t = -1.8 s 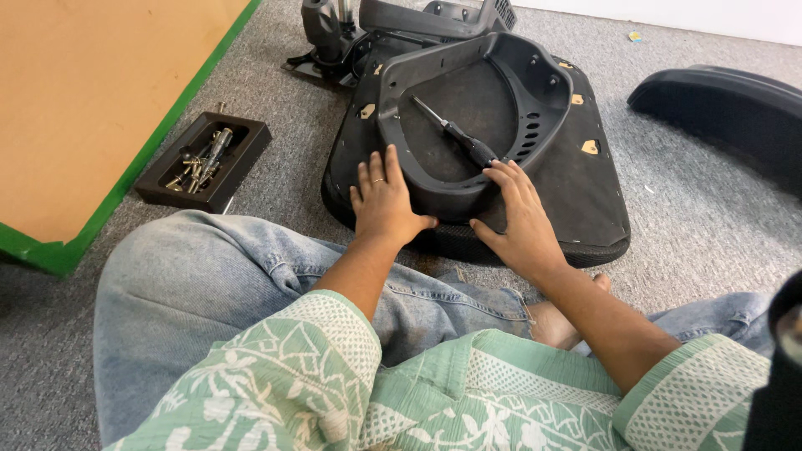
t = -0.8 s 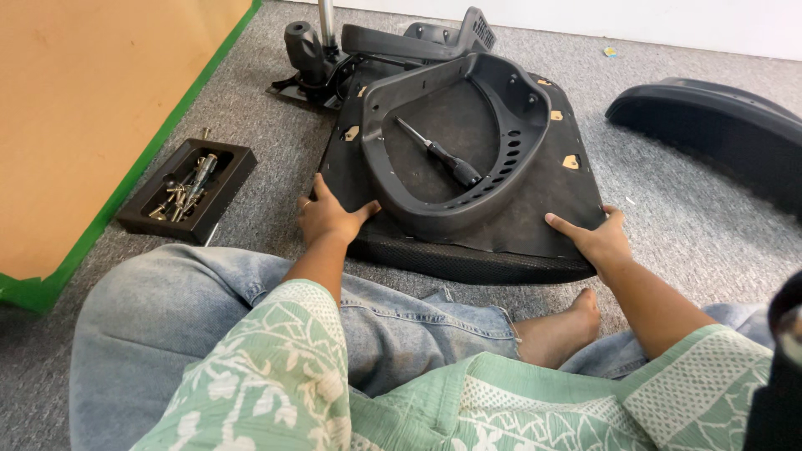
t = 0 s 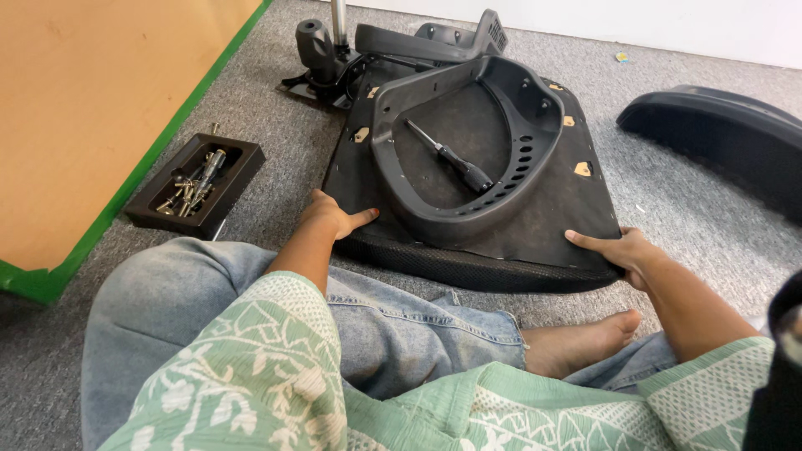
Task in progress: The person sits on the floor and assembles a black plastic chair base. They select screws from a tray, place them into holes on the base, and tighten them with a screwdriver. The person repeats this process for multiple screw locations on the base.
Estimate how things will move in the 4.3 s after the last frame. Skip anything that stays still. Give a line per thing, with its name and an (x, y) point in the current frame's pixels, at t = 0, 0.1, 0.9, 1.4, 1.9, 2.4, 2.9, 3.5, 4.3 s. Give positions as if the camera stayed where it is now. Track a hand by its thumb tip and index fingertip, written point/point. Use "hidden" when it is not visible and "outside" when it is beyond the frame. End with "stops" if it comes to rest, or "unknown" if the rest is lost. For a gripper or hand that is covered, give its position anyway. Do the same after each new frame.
black chair seat base: (474, 172) (474, 175) (475, 187) (475, 189) (465, 186) stops
black screw tray: (194, 184) (194, 184) (194, 184) (194, 184) (194, 184) (194, 184) (201, 175) (249, 177) (291, 127)
clear-handled tester screwdriver: (209, 172) (209, 172) (209, 172) (209, 172) (209, 172) (209, 172) (209, 172) (264, 167) (307, 119)
left hand: (378, 214)/(311, 190) (378, 217)/(310, 193) (382, 249)/(331, 240) (382, 253)/(326, 229) (361, 247)/(327, 217) (197, 188)/(171, 178) (179, 214)/(160, 208) (223, 204)/(216, 203) (278, 161)/(267, 154)
right hand: (570, 237)/(608, 246) (571, 241)/(595, 253) (581, 267)/(608, 283) (585, 268)/(611, 279) (524, 175)/(529, 154) (455, 205)/(464, 173) stops

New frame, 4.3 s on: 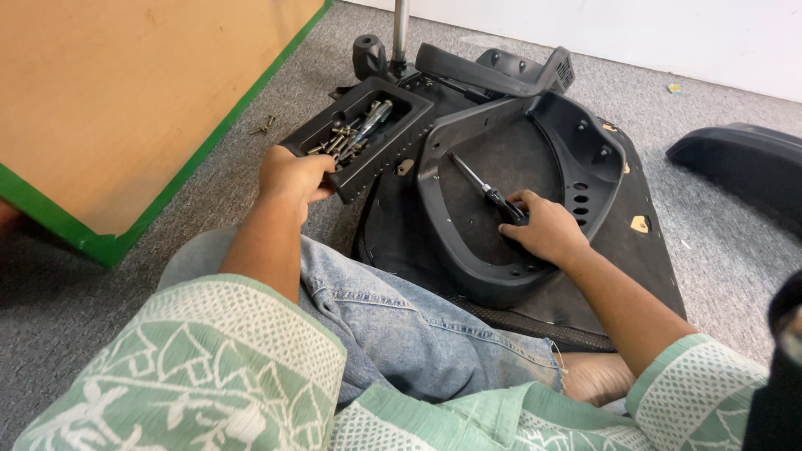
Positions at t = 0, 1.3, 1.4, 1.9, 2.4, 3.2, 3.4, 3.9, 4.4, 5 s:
black screw tray: (356, 137) (563, 217) (569, 229) (573, 235) (553, 220) (461, 185) (469, 190) (504, 200) (512, 214) (524, 217)
clear-handled tester screwdriver: (367, 128) (577, 218) (578, 228) (580, 240) (561, 223) (471, 182) (480, 187) (520, 200) (527, 216) (558, 170)
small metal screw: hidden hidden hidden (567, 231) (564, 201) hidden hidden hidden hidden hidden
left hand: (333, 166)/(323, 157) (518, 232)/(500, 189) (522, 239)/(503, 196) (527, 247)/(508, 202) (503, 230)/(487, 192) (419, 203)/(404, 181) (424, 207)/(412, 187) (452, 214)/(444, 190) (462, 218)/(455, 193) (468, 213)/(461, 196)
right hand: (504, 231)/(513, 202) (612, 210)/(625, 192) (601, 213)/(609, 204) (578, 230)/(576, 221) (572, 200)/(575, 187) (535, 201)/(534, 191) (534, 202)/(534, 193) (576, 187)/(575, 174) (534, 231)/(529, 208) (568, 191)/(571, 170)

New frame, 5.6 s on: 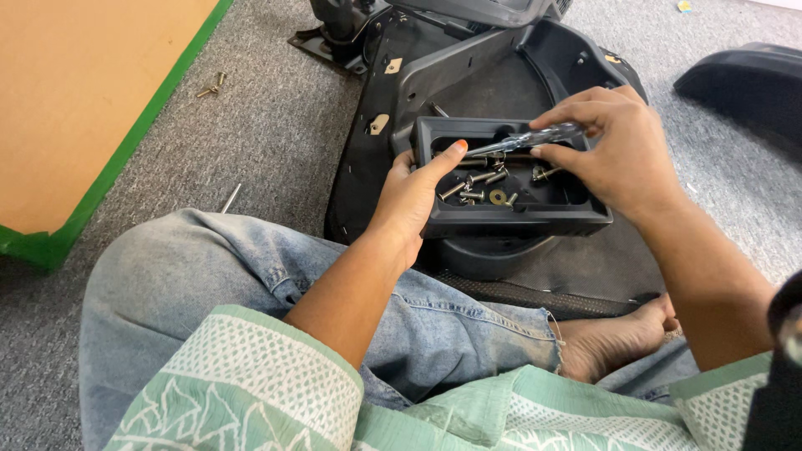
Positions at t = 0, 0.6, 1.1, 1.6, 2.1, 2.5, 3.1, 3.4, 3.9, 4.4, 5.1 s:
black screw tray: (511, 177) (506, 174) (499, 173) (498, 176) (500, 177) (499, 177) (500, 178) (499, 178) (457, 154) (451, 154) (471, 164)
clear-handled tester screwdriver: (526, 139) (520, 138) (484, 154) (472, 165) (472, 167) (494, 157) (489, 160) (493, 158) (469, 131) (461, 133) (461, 154)
small metal screw: hidden hidden hidden hidden (466, 197) (511, 136) (499, 144) (504, 139) (554, 105) hidden hidden
left hand: (458, 150)/(439, 151) (457, 175)/(438, 153) (451, 170)/(433, 154) (451, 172)/(436, 158) (450, 172)/(436, 157) (451, 174)/(436, 159) (453, 174)/(435, 158) (452, 174)/(434, 158) (410, 161)/(398, 146) (406, 162)/(390, 149) (429, 166)/(411, 149)
right hand: (539, 154)/(538, 123) (535, 144)/(532, 113) (490, 193)/(478, 179) (479, 202)/(462, 189) (474, 196)/(471, 182) (519, 139)/(514, 129) (515, 143)/(502, 141) (516, 142)/(507, 136) (560, 107)/(561, 98) (521, 150)/(520, 135) (479, 147)/(478, 134)

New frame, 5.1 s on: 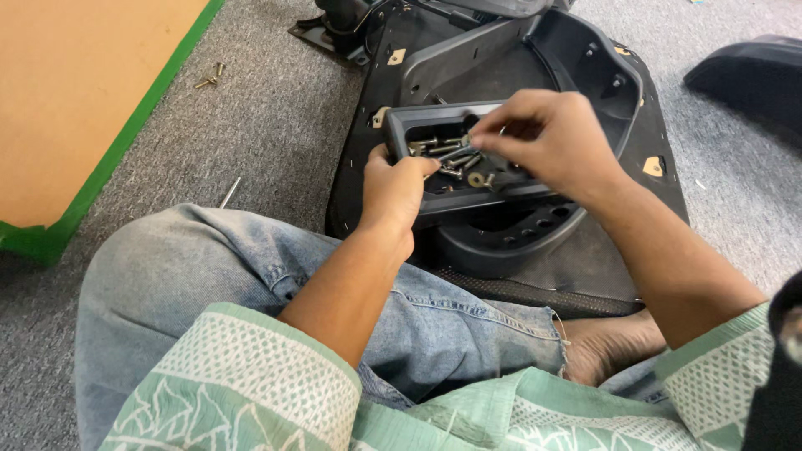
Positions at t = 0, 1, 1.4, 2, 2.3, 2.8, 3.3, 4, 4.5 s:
black screw tray: (476, 159) (483, 162) (486, 162) (486, 163) (489, 164) (469, 154) (474, 160) (503, 175) (503, 179)
clear-handled tester screwdriver: (466, 149) (482, 150) (489, 150) (492, 150) (504, 152) (481, 140) (489, 147) hidden hidden
small metal screw: hidden (454, 176) (499, 125) (506, 117) (555, 92) hidden hidden hidden hidden
left hand: (433, 161)/(415, 144) (440, 160)/(429, 147) (437, 164)/(427, 149) (436, 164)/(426, 148) (437, 165)/(426, 151) (416, 161)/(407, 151) (423, 161)/(411, 150) (450, 166)/(443, 154) (438, 147)/(442, 151)
right hand: (485, 142)/(484, 129) (464, 182)/(459, 170) (513, 126)/(503, 126) (521, 115)/(510, 113) (561, 94)/(555, 94) (534, 138)/(537, 126) (537, 132)/(539, 123) (468, 192)/(461, 177) (455, 200)/(448, 187)

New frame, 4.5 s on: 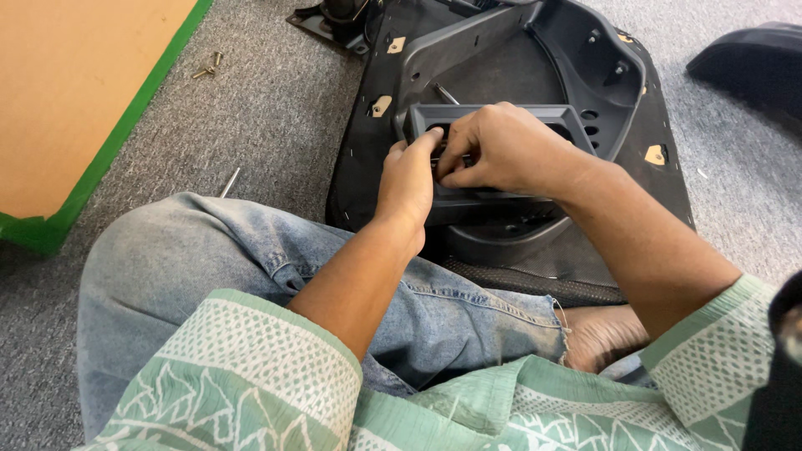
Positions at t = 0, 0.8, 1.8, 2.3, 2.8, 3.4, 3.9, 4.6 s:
small metal screw: hidden hidden hidden hidden hidden (462, 167) (476, 159) (503, 112)
left hand: (435, 130)/(440, 135) (436, 129)/(435, 134) (434, 133)/(433, 142) (434, 134)/(431, 146) (446, 150)/(440, 145) stops
right hand: (452, 184)/(445, 171) (509, 125)/(507, 115) (547, 119)/(540, 114) (547, 118)/(537, 112) (501, 139)/(499, 127) (477, 173)/(475, 162) (484, 158)/(483, 155) (520, 112)/(514, 112)

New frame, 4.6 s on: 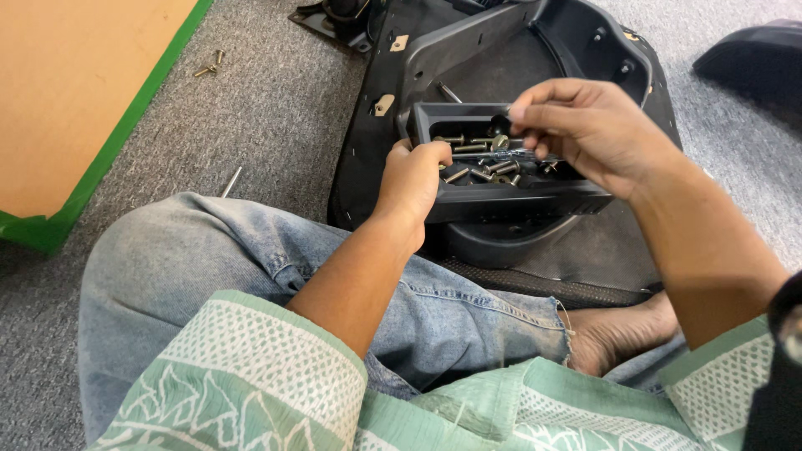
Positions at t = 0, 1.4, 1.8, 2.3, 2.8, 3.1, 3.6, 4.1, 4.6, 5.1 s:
clear-handled tester screwdriver: (511, 153) (532, 155) (481, 154) (476, 152) (513, 151) (524, 150) (531, 150) (535, 150) (536, 151) (538, 177)
small metal screw: hidden hidden hidden (477, 168) (495, 135) (529, 105) hidden hidden hidden hidden
left hand: (448, 155)/(441, 144) (448, 152)/(444, 146) (449, 149)/(442, 144) (444, 148)/(441, 145) (447, 151)/(438, 144) (446, 151)/(441, 146) (459, 137)/(445, 139) (453, 154)/(441, 135) (459, 141)/(446, 137) (457, 141)/(441, 136)
right hand: (526, 111)/(520, 111) (546, 92)/(548, 82) (487, 158)/(491, 144) (485, 163)/(493, 158) (502, 134)/(498, 138) (538, 107)/(530, 109) (563, 118)/(554, 110) (555, 110)/(547, 107) (565, 128)/(563, 134) (575, 196)/(557, 171)

